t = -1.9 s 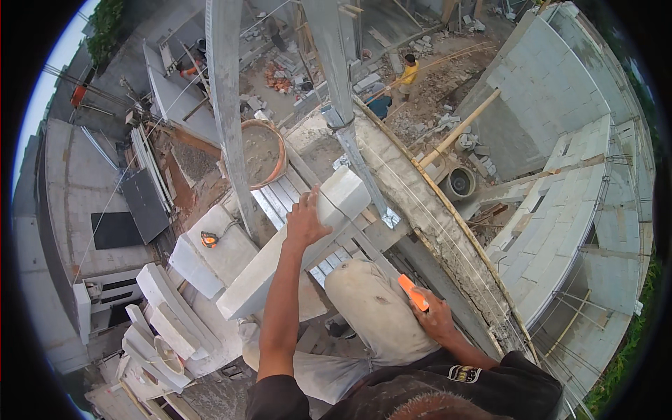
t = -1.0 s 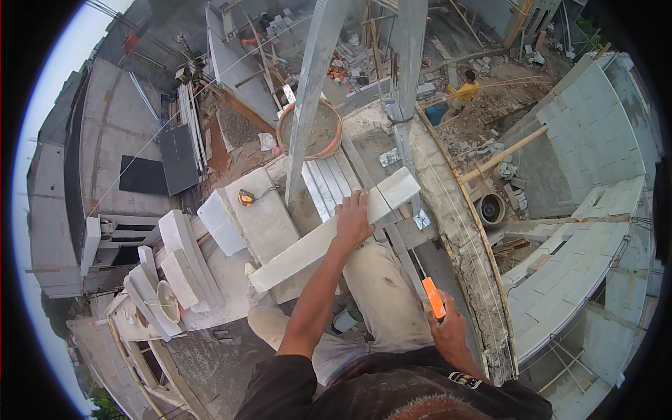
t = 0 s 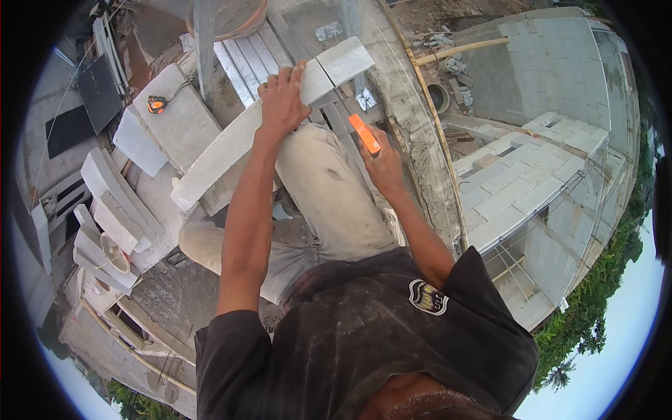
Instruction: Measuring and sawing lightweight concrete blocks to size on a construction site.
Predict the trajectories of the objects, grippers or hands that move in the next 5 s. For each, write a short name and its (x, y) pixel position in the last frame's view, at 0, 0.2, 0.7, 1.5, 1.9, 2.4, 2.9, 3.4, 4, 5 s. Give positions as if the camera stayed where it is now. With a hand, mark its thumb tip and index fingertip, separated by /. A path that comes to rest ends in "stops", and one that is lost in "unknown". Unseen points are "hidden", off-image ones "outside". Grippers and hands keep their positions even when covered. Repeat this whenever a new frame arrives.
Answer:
hand saw with orange handle: (349, 111) (371, 159) (362, 144) (370, 167) (366, 167) (410, 212) (409, 163) (507, 154) (177, 100) (198, 135)
long white concrete block: (244, 131) (244, 130) (248, 130) (253, 124) (253, 118) (248, 128) (251, 125) (252, 135) (261, 132) (253, 135)
left hand: (303, 108)/(304, 63) (301, 107)/(303, 64) (320, 104)/(299, 65) (337, 88)/(318, 51) (338, 81)/(316, 46) (344, 85)/(322, 48) (347, 94)/(331, 58) (360, 87)/(341, 51) (371, 91)/(356, 56) (358, 91)/(342, 49)
right hand: (372, 166)/(379, 147) (391, 195)/(400, 177) (381, 180)/(387, 164) (382, 192)/(388, 175) (387, 203)/(392, 186) (434, 257)/(437, 244) (434, 223)/(433, 216) (572, 215)/(571, 204) (254, 47)/(268, 31) (372, 82)/(353, 46)

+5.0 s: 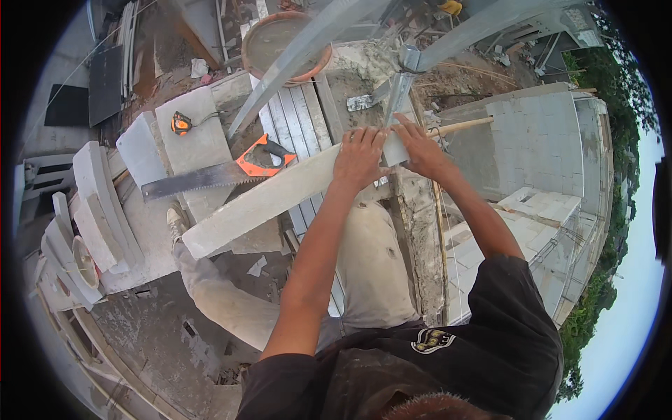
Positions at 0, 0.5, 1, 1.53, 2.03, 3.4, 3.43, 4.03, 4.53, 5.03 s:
long white concrete block: (281, 192) (295, 186) (308, 185) (305, 187) hidden (286, 187) (287, 187) (297, 199) (311, 190) (406, 163)
small white concrete offcut: (396, 147) (421, 181) (519, 232) (521, 225) hidden hidden hidden hidden hidden hidden
left hand: (390, 171)/(386, 129) (353, 164)/(369, 120) (335, 156)/(358, 123) (333, 156)/(354, 123) unknown
right hand: (401, 164)/(392, 127) (407, 205)/(419, 175) (500, 245)/(525, 241) (492, 243)/(509, 236) (358, 281)/(380, 240) (271, 197)/(309, 199) (266, 192)/(305, 197) (288, 200)/(325, 198) (305, 206)/(339, 195) (428, 200)/(454, 173)

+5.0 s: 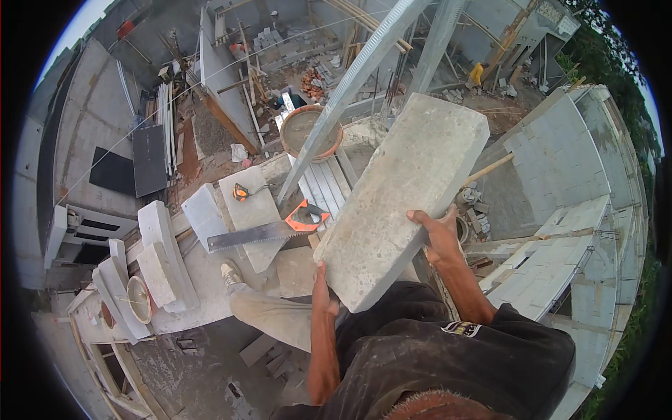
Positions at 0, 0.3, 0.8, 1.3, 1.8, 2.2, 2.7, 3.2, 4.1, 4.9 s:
long white concrete block: (399, 197) (496, 194) (515, 193) (450, 199) (423, 195) (432, 190) (433, 192) (429, 191) (428, 190) (424, 185)
left hand: (321, 262)/(333, 256) (385, 244)/(391, 240) (176, 284)/(184, 280) (189, 338)/(190, 341) (187, 366)/(187, 372) (203, 372)/(204, 379) (228, 369)/(229, 375) (223, 339)/(220, 344) (249, 365)/(246, 369) (277, 316)/(264, 327)
right hand: (410, 214)/(434, 196) (513, 203)/(527, 195) (520, 197)/(538, 179) (453, 202)/(464, 178) (423, 193)/(435, 174) (423, 186)/(435, 166) (424, 190)/(436, 164) (452, 243)/(465, 218) (450, 245)/(463, 220) (413, 257)/(426, 228)

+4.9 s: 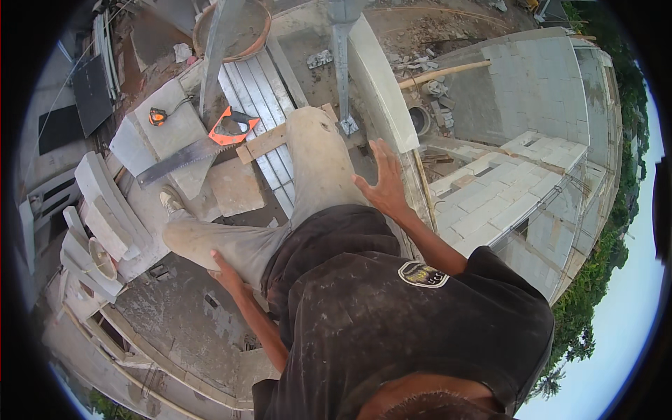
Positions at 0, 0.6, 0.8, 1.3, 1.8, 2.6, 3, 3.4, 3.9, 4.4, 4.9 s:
long white concrete block: (379, 84) (379, 84) (379, 84) (379, 84) (379, 84) (389, 77) (384, 80) (391, 78) (473, 103) (295, 149) (149, 209)
left hand: (214, 251)/(207, 260) (193, 237)/(173, 234) (206, 241)/(182, 243) (197, 242)/(175, 252) (190, 241)/(171, 248) (182, 234)/(162, 241) (187, 238)/(167, 245) (189, 240)/(168, 245) (182, 192)/(165, 174) (209, 184)/(248, 118) (125, 269)/(120, 234)
right hand: (357, 175)/(375, 141) (349, 165)/(340, 148) (422, 129)/(425, 113) (428, 147)/(416, 126) (422, 100)/(428, 81) (390, 69)/(405, 53) (372, 80)/(396, 48) (384, 77)/(398, 57) (482, 122)/(510, 100) (391, 211)/(382, 86) (208, 210)/(174, 160)

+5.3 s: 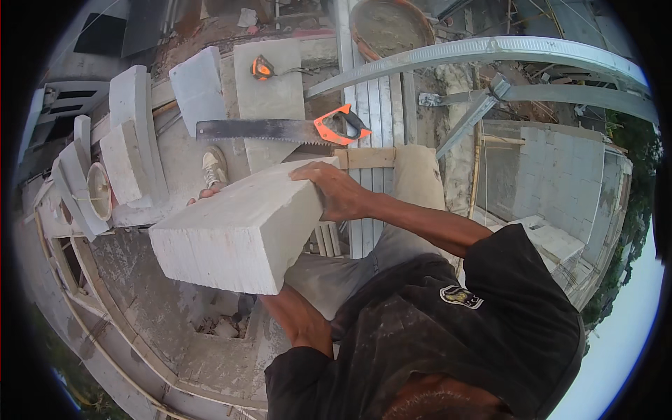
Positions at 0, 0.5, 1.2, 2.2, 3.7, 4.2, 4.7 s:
long white concrete block: (250, 224) (240, 228) (276, 212) (283, 208) stops
left hand: (206, 231)/(197, 203) (201, 241)/(193, 213) (181, 251)/(189, 216) (191, 317)/(193, 294) unknown
right hand: (314, 216)/(297, 177) (307, 223)/(288, 189) (338, 199)/(329, 167) (410, 198)/(418, 177) (400, 187)/(403, 170) (404, 187)/(403, 170) (350, 129)/(352, 106)

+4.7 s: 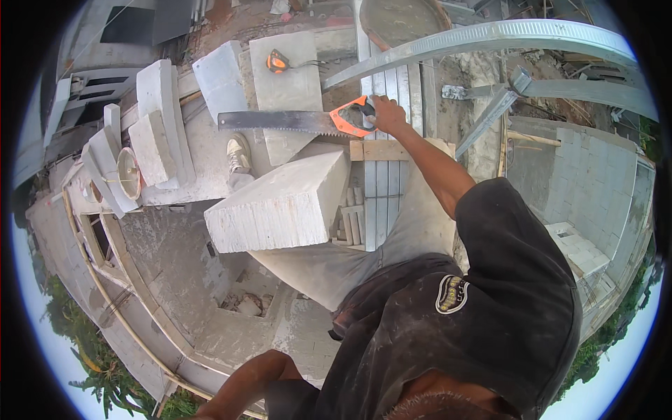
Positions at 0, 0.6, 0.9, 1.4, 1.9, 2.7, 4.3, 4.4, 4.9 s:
hand saw with orange handle: (304, 121) (336, 126) (528, 195) (481, 192) (452, 181) (487, 189) (417, 124) (408, 115) (416, 117)
long white concrete block: (284, 205) (284, 205) (282, 194) (296, 163) (337, 212) (305, 211) (280, 190) (282, 187) (286, 190)
right hand: (369, 120)/(373, 97) (421, 129)/(427, 114) (529, 210)/(534, 191) (514, 124)/(517, 92) (500, 94)/(496, 72) (507, 123)/(510, 95) (434, 188)/(431, 172) (432, 178)/(427, 163) (433, 170)/(435, 160)

